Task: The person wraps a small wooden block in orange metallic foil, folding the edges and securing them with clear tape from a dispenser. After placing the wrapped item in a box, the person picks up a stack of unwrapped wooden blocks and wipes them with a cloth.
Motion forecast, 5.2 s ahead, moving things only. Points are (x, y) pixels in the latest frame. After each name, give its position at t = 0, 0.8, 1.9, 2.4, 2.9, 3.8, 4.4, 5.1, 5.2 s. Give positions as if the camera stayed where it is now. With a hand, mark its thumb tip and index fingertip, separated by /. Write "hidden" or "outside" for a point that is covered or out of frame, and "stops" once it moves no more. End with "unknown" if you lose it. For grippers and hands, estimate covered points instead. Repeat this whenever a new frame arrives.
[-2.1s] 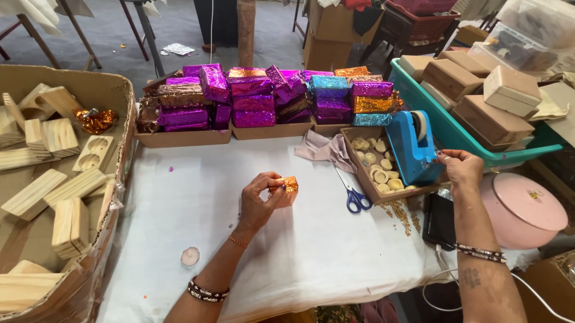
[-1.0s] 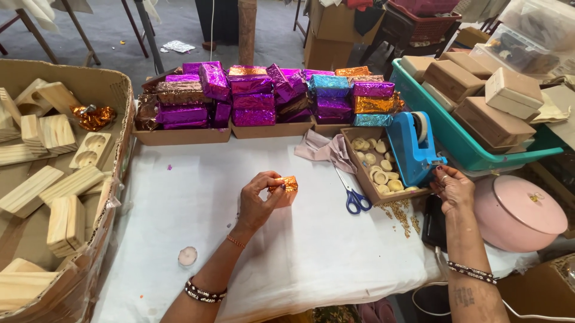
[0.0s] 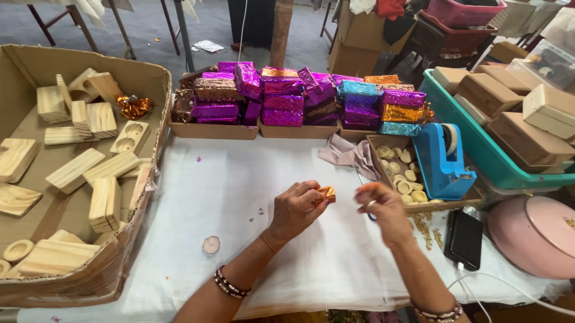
orange foil-wrapped block: (325, 195) (326, 197) (327, 201) (327, 202) (310, 187) (311, 185) (307, 186) (291, 178) (291, 178)
left hand: (326, 200)/(319, 199) (330, 208)/(322, 199) (333, 209)/(322, 205) (332, 211)/(322, 206) (317, 196)/(303, 186) (317, 197)/(298, 169) (306, 191)/(302, 174) (295, 176)/(285, 166) (294, 175)/(285, 166)
right hand: (363, 199)/(362, 192) (332, 195)/(332, 197) (336, 198)/(337, 200) (333, 200)/(339, 201) (319, 184)/(323, 186) (334, 181)/(325, 182) (326, 185)/(321, 178) (303, 209)/(312, 180) (302, 210)/(312, 179)

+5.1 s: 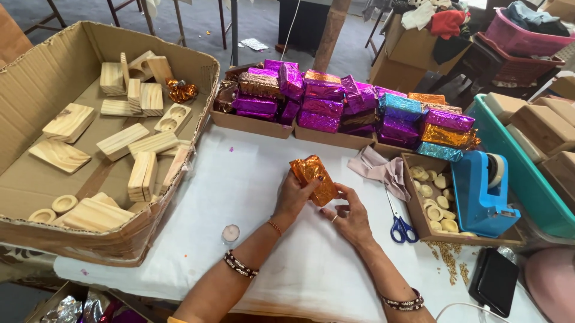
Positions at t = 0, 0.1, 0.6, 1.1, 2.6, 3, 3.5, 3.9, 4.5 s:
orange foil-wrapped block: (314, 179) (314, 180) (337, 178) (336, 182) (311, 171) (288, 160) (250, 109) (251, 67) (263, 61)
left hand: (319, 179)/(310, 167) (318, 177)/(311, 167) (318, 178)/(308, 163) (319, 182)/(314, 160) (299, 167)/(288, 160) (275, 160)/(264, 156) (238, 111)/(226, 116) (247, 64)/(226, 67) (259, 61)/(245, 53)
right hand: (322, 212)/(335, 185) (321, 213)/(335, 184) (358, 190)/(345, 185) (362, 189)/(343, 192) (341, 187)/(334, 184) (336, 192)/(330, 191) (334, 195)/(328, 195) (331, 198)/(327, 199) (329, 196)/(325, 201)

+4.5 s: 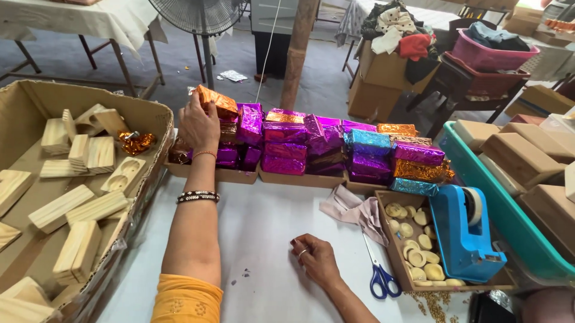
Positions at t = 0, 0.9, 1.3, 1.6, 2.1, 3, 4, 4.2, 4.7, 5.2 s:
orange foil-wrapped block: (217, 101) (215, 115) stops
pale pink cloth: (354, 211) (354, 211) (355, 208) (358, 215) (299, 243) (297, 253) stops
left hand: (212, 102)/(196, 95) (278, 170)/(277, 157) (363, 227)/(363, 198) (339, 212)/(337, 208) (297, 275)/(299, 272) (276, 292)/(279, 269) outside/(73, 320) (102, 283)/(91, 268) (122, 194)/(102, 184) (115, 220)/(103, 199)
right hand: (295, 242)/(292, 246) (293, 238)/(290, 243) (294, 244)/(296, 240) (296, 246)/(296, 248) (303, 245)/(304, 227) (302, 263)/(294, 242) stops

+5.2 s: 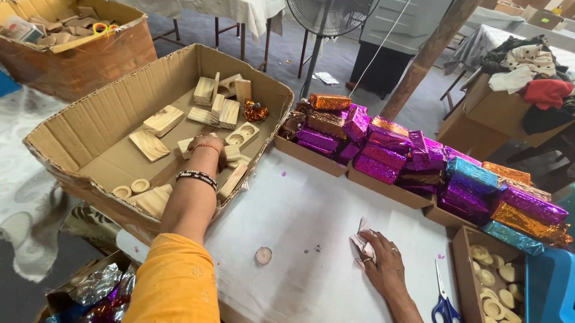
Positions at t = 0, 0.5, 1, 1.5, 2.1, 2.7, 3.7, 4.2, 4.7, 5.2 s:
pale pink cloth: (364, 244) (363, 244) (371, 239) (409, 245) (372, 248) (366, 247) (373, 249) (354, 224) (365, 236) (355, 241)
wooden block with two round holes and swivel lid: (234, 144) (221, 114) (346, 132) (364, 228) (341, 229) (342, 233) (339, 229) (335, 219) (346, 226) (344, 217)
left hand: (224, 163)/(218, 145) (213, 131)/(203, 111) (311, 159)/(317, 126) (338, 233)/(348, 221) (349, 217)/(347, 208) (348, 233)/(358, 218) (343, 217)/(349, 209) (345, 212)/(353, 208) (362, 237)/(354, 200) (356, 226)/(353, 204)
right hand: (365, 258)/(364, 234) (364, 256)/(363, 233) (375, 248)/(372, 230) (410, 234)/(406, 231) (359, 253)/(368, 238) (356, 253)/(368, 236) (366, 243)/(372, 239) (355, 251)/(356, 234) (369, 245)/(374, 235) (355, 256)/(355, 241)

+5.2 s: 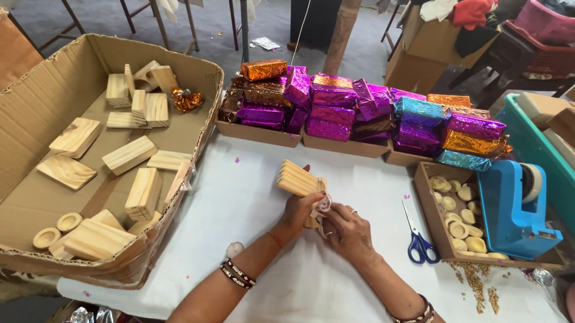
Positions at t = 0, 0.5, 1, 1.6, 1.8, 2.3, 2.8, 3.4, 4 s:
pale pink cloth: (322, 209) (320, 237) (335, 201) (339, 220) (316, 225) (329, 225) (334, 227) (353, 194) (336, 193)
wooden block with two round holes and swivel lid: (307, 188) (314, 195) (318, 191) (322, 194) (305, 176) (312, 182) (326, 193) (309, 192) (305, 192)
left hand: (319, 194)/(313, 173) (329, 201)/(314, 169) (329, 196)/(327, 177) (337, 203)/(328, 180) (320, 182)/(318, 177) (326, 188)/(321, 178) (340, 202)/(336, 185) (320, 204)/(324, 174) (317, 193)/(307, 170)
right hand: (326, 224)/(321, 210) (324, 227)/(315, 222) (332, 214)/(333, 199) (341, 206)/(336, 204) (326, 221)/(322, 213) (336, 214)/(331, 208) (339, 209)/(335, 206) (371, 198)/(366, 193) (338, 216)/(340, 197)

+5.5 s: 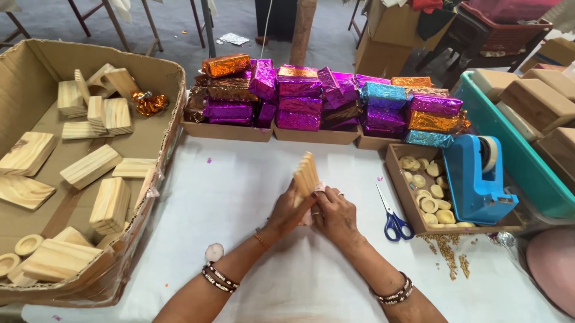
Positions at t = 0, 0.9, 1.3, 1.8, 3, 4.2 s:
pale pink cloth: (314, 202) (321, 187) (321, 214) (293, 230) (341, 209) (293, 207)
wooden block with two round holes and swivel lid: (306, 180) (308, 177) (310, 193) (306, 180) (310, 185) (302, 179)
left hand: (316, 194)/(308, 176) (315, 195)/(306, 175) (321, 202)/(310, 174) (309, 188)/(300, 168) (299, 180)/(287, 161) (294, 176)/(316, 181)
right hand: (319, 205)/(317, 195) (316, 201)/(320, 196) (323, 194)/(308, 194) (305, 215)/(305, 210) (343, 184)/(332, 182) (296, 214)/(299, 185)

